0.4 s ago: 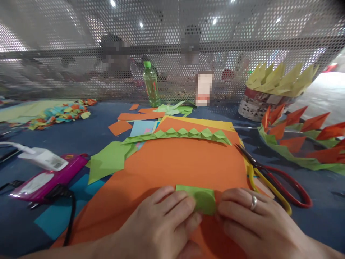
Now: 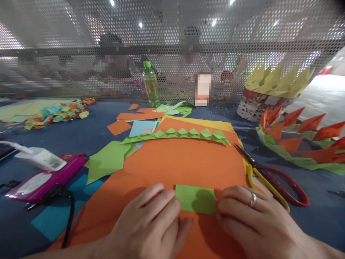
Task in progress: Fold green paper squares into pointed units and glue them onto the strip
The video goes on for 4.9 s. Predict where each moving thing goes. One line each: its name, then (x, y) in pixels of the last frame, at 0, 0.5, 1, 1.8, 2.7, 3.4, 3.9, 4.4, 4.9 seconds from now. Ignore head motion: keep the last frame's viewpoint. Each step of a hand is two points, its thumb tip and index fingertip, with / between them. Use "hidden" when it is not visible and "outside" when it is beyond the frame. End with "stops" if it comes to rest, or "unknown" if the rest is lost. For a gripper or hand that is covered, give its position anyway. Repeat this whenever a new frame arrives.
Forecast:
small green paper square: (195, 199) (190, 199) (190, 203) (189, 203) (193, 197) stops
left hand: (183, 218)/(182, 223) (179, 219)/(180, 227) (171, 211)/(160, 231) (182, 250)/(190, 250) (187, 236)/(182, 239) (190, 236)/(195, 222) (192, 228)/(188, 225) (192, 233)/(188, 227) (192, 237)/(188, 226)
right hand: (228, 213)/(224, 229) (215, 225)/(199, 215) (216, 201)/(199, 195) (207, 210)/(196, 215) (205, 205)/(214, 216) (204, 202)/(212, 213) (206, 203)/(208, 200) (205, 206)/(204, 192) (218, 207)/(205, 182)

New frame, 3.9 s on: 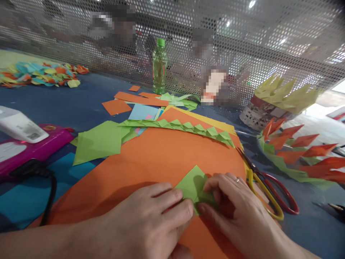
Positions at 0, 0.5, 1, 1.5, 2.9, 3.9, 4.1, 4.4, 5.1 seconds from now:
small green paper square: (195, 193) (195, 193) (196, 194) (198, 193) (201, 196) (201, 198) (201, 199) (202, 199) (200, 194)
left hand: (195, 227)/(189, 223) (200, 233)/(189, 225) (202, 239)/(190, 224) (197, 242)/(193, 222) (190, 242)/(202, 228) (201, 244)/(200, 211) (202, 245)/(201, 216) (198, 247)/(199, 213) (185, 204)/(192, 219)
right hand: (205, 202)/(209, 198) (204, 204)/(206, 190) (216, 206)/(207, 181) (222, 197)/(208, 180) (227, 212)/(215, 214) (224, 209)/(209, 215) (223, 210)/(209, 213) (220, 215)/(219, 220) (222, 220)/(207, 217)

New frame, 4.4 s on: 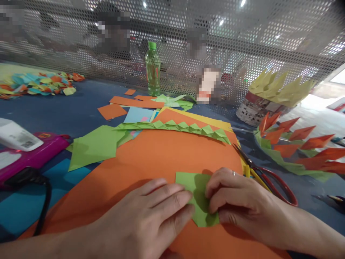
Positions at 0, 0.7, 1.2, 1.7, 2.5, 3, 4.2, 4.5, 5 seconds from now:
small green paper square: (197, 198) (195, 192) (192, 192) (189, 189) stops
left hand: (191, 245)/(194, 211) (181, 204)/(187, 218) (181, 205)/(188, 212) (182, 215)/(190, 222) (182, 211)/(185, 222) (180, 215)/(183, 220) (188, 221)/(186, 219) (187, 218)/(187, 217) (187, 216)/(188, 220)
right hand: (216, 213)/(215, 218) (218, 217)/(203, 215) (200, 209)/(204, 221) (200, 203)/(206, 218) (202, 204)/(206, 216) (202, 206)/(200, 194) (197, 204)/(204, 216) (196, 205)/(205, 218) (195, 206)/(206, 218)

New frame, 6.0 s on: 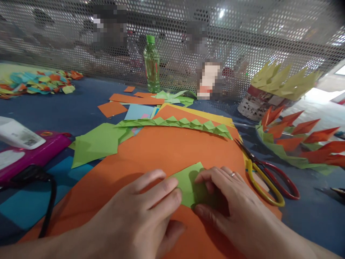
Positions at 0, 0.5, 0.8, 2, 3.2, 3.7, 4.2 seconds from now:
small green paper square: (190, 186) (194, 190) (194, 189) (203, 197) (198, 193) stops
left hand: (187, 207)/(184, 207) (188, 210)/(181, 210) (186, 204)/(184, 205) (196, 237)/(195, 215) (204, 239)/(198, 220) (203, 239)/(197, 221) (199, 232)/(199, 219)
right hand: (205, 203)/(203, 191) (226, 207)/(202, 183) (213, 197)/(202, 180) (241, 210)/(216, 204) (206, 198)/(215, 201) (206, 195)/(216, 200) (206, 193)/(216, 201)

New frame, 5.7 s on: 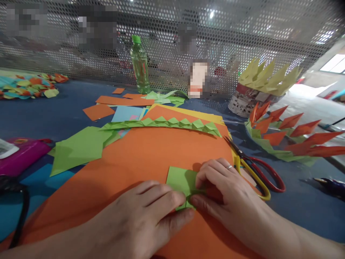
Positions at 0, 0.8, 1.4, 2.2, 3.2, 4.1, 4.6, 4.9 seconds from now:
small green paper square: (185, 189) (186, 190) (186, 192) (187, 189) (191, 201) (189, 196) stops
left hand: outside/(196, 215) outside/(190, 224) outside/(182, 226) (177, 246)/(192, 228) (167, 248)/(185, 217) (175, 250)/(186, 221) (171, 250)/(189, 218) (181, 246)/(193, 222)
right hand: (196, 194)/(202, 193) (207, 187)/(205, 190) (207, 182)/(197, 176) (214, 186)/(200, 191) (204, 220)/(207, 218) (196, 194)/(204, 203) stops

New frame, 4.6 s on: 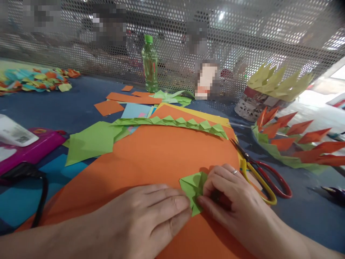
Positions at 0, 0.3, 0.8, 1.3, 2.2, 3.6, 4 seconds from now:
small green paper square: (195, 194) (195, 192) (198, 191) (199, 191) (203, 195) (198, 205) (197, 202)
left hand: (180, 243)/(196, 215) (188, 241)/(200, 219) outside/(202, 217) outside/(200, 217) (183, 258)/(190, 222) (190, 238)/(200, 228) (187, 236)/(200, 230)
right hand: (204, 194)/(211, 202) (203, 193)/(211, 202) (208, 197)/(205, 186) (204, 200)/(202, 177) (219, 176)/(206, 167) (214, 224)/(216, 222) (201, 204)/(210, 207)

